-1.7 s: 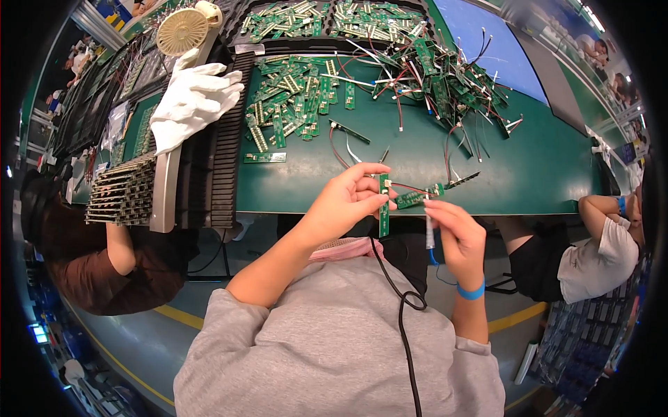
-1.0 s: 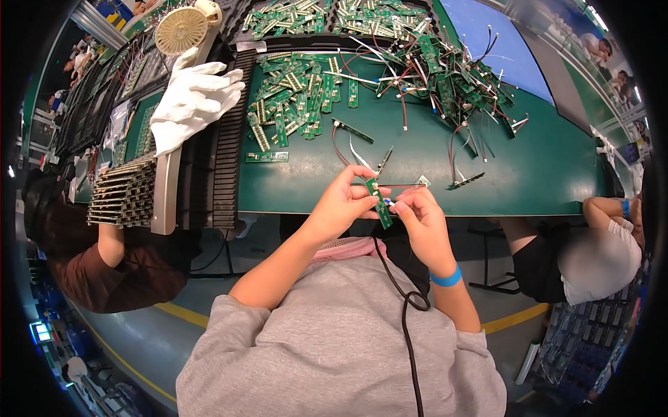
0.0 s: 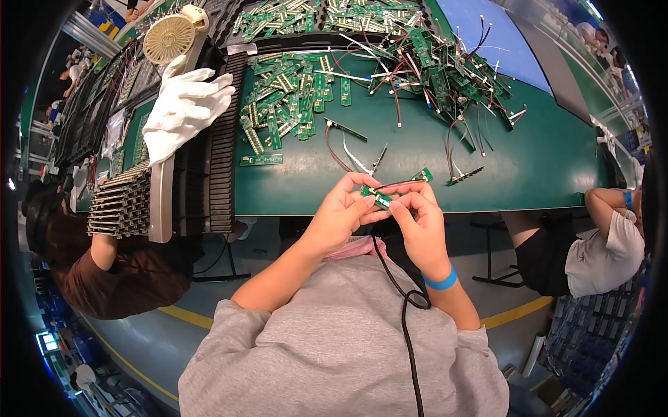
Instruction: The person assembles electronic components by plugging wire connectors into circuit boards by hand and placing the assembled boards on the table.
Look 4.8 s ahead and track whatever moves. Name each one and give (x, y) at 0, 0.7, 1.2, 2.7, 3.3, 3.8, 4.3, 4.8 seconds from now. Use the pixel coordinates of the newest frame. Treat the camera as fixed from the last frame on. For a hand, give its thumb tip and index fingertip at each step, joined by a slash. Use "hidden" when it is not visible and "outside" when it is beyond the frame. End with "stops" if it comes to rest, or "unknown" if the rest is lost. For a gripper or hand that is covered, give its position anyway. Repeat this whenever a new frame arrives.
pair of green circuit boards joined by wires: (382, 200) (381, 203) (379, 203) (388, 148) stops
narrow green circuit board: (261, 160) (261, 160) (261, 160) (269, 149) (270, 162) (311, 179) (347, 195) (355, 193)
green circuit board with wires and ribbon cable: hidden hidden hidden (414, 79) (410, 151) (378, 206) (378, 223) (385, 211)
left hand: (371, 196)/(376, 182) (369, 200)/(374, 185) (375, 205)/(376, 189) (283, 162)/(283, 147) (275, 166)/(271, 157) (322, 183)/(316, 168) (354, 207)/(351, 169) (364, 205)/(372, 170)
right hand: (395, 204)/(392, 210) (392, 207)/(392, 209) (388, 209)/(390, 208) (425, 30)/(423, 46) (460, 74)/(451, 102) (396, 159)/(391, 154) (392, 180)/(381, 179) (380, 186)/(378, 188)

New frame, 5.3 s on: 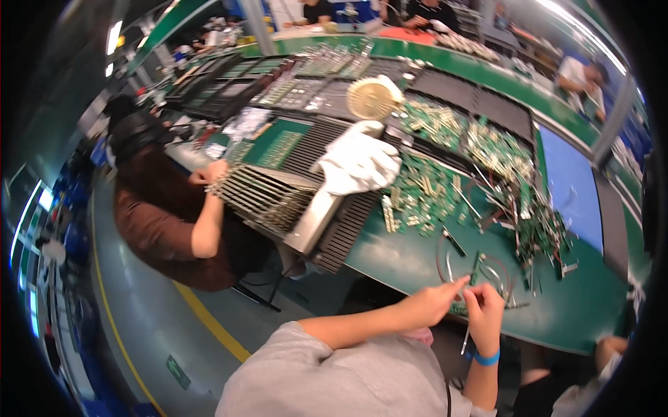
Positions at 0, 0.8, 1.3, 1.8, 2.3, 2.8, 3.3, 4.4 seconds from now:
narrow green circuit board: (458, 285) (466, 287) (450, 306) (455, 306) (436, 286) (441, 294) (453, 300) (455, 304)
green circuit board with wires and ribbon cable: (459, 309) (463, 311) (462, 309) (465, 303) (468, 297) (464, 304) (489, 289) (486, 292)
left hand: (448, 301)/(466, 274) (454, 294)/(467, 276) (457, 294)/(457, 281) (458, 292)/(452, 283) (448, 275)/(445, 267) (453, 282)/(451, 274) (450, 284)/(451, 276) (451, 294)/(454, 284)
right hand: (467, 292)/(470, 296) (467, 291)/(470, 292) (468, 287)/(471, 288) (466, 286)/(468, 286) (494, 313)/(488, 303) (477, 288)/(477, 280) (474, 304)/(473, 306) (463, 311)/(463, 313)

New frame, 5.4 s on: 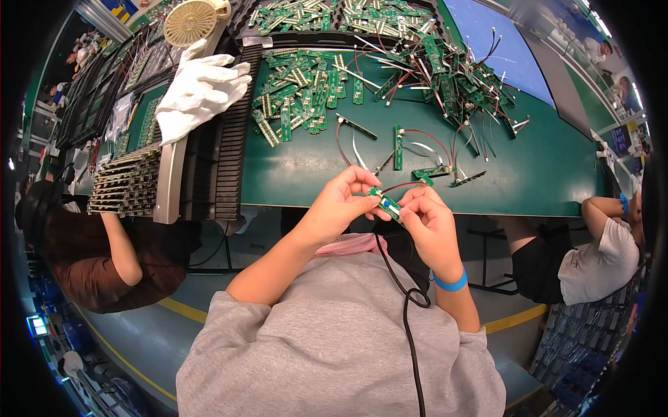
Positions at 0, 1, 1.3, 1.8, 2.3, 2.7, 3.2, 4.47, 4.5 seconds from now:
narrow green circuit board: (388, 205) (388, 206) (388, 205) (388, 207) (386, 208) (387, 208) (387, 209) (394, 168) (381, 158)
green circuit board with wires and ribbon cable: (426, 180) (427, 182) (427, 183) (428, 183) (423, 180) (423, 180) (421, 181) (415, 180) (416, 171)
right hand: (402, 212)/(403, 214) (404, 213)/(402, 216) (401, 215)/(401, 217) (400, 215)/(402, 216) (398, 215)/(401, 216) (401, 216)/(399, 220) (399, 215)/(397, 221) (423, 168)/(428, 161) (431, 162)/(436, 155)

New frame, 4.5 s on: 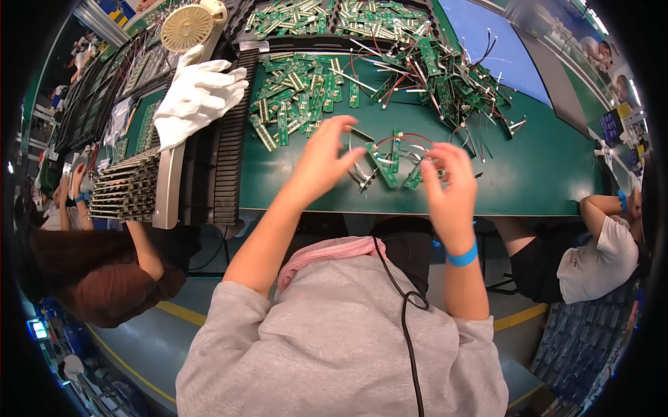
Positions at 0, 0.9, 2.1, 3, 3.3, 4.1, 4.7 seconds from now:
narrow green circuit board: (262, 132) (264, 131) (361, 196) (365, 233) (383, 235) (380, 223) (371, 223)
green circuit board with wires and ribbon cable: hidden (484, 31) (407, 212) (438, 211) (436, 202) (407, 225) (383, 231)
left hand: (357, 150)/(351, 123) (271, 140)/(264, 129) (365, 211)/(375, 176) (375, 221)/(368, 202) (380, 221)/(364, 209) (381, 230)/(376, 212) (372, 205)/(365, 198)
right hand: (427, 164)/(432, 156) (532, 6)/(522, 1) (382, 201)/(386, 195) (390, 215)/(390, 210) (389, 212)/(390, 209) (418, 192)/(406, 187) (393, 219)/(389, 219)

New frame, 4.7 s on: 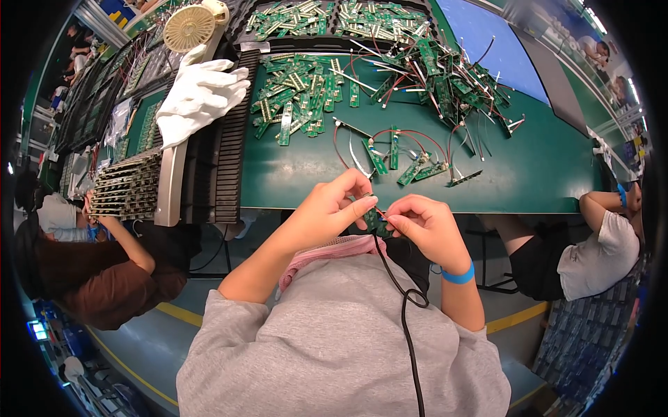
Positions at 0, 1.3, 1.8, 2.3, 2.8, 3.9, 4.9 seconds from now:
narrow green circuit board: (373, 219) (375, 218) (375, 218) (375, 218) (373, 210) (397, 132) (388, 146)
green circuit board with wires and ribbon cable: (384, 229) (397, 249) (397, 249) (396, 250) (395, 247) (422, 194) (388, 199)
left hand: (373, 203)/(366, 197) (367, 192)/(365, 198) (365, 194)/(365, 199) (366, 194)/(365, 200) (368, 200)/(369, 197) (399, 140)/(393, 115) (301, 133)/(284, 114)
right hand: (394, 217)/(390, 217) (385, 219)/(386, 223) (385, 222)/(384, 225) (385, 221)/(384, 226) (384, 217)/(386, 217) (461, 157)/(466, 156) (549, 110)/(542, 102)

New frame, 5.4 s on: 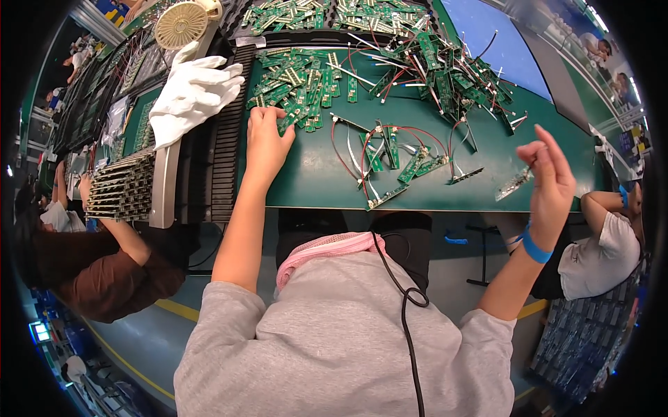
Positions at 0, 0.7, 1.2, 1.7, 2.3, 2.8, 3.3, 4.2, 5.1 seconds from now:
narrow green circuit board: (283, 124) (392, 194) (393, 193) (391, 190) (402, 193) (407, 201) (402, 202) (393, 213) (382, 242)
green circuit board with wires and ribbon cable: (514, 185) (420, 236) (420, 246) (425, 247) (426, 252) (416, 256) (416, 240) (409, 243) (457, 235)
left hand: (289, 125)/(277, 115) (395, 207)/(403, 176) (395, 209)/(403, 178) (394, 204)/(398, 169) (384, 205)/(407, 174) (382, 213)/(409, 186) (386, 219)/(405, 183) (391, 228)/(396, 196) (386, 227)/(377, 212)
right hand: (543, 150)/(534, 129) (413, 199)/(405, 197) (415, 201)/(410, 196) (416, 200)/(419, 200) (417, 201)/(415, 207) (419, 205)/(415, 221) (413, 207)/(414, 212) (406, 212)/(406, 217) (395, 216)/(399, 214)

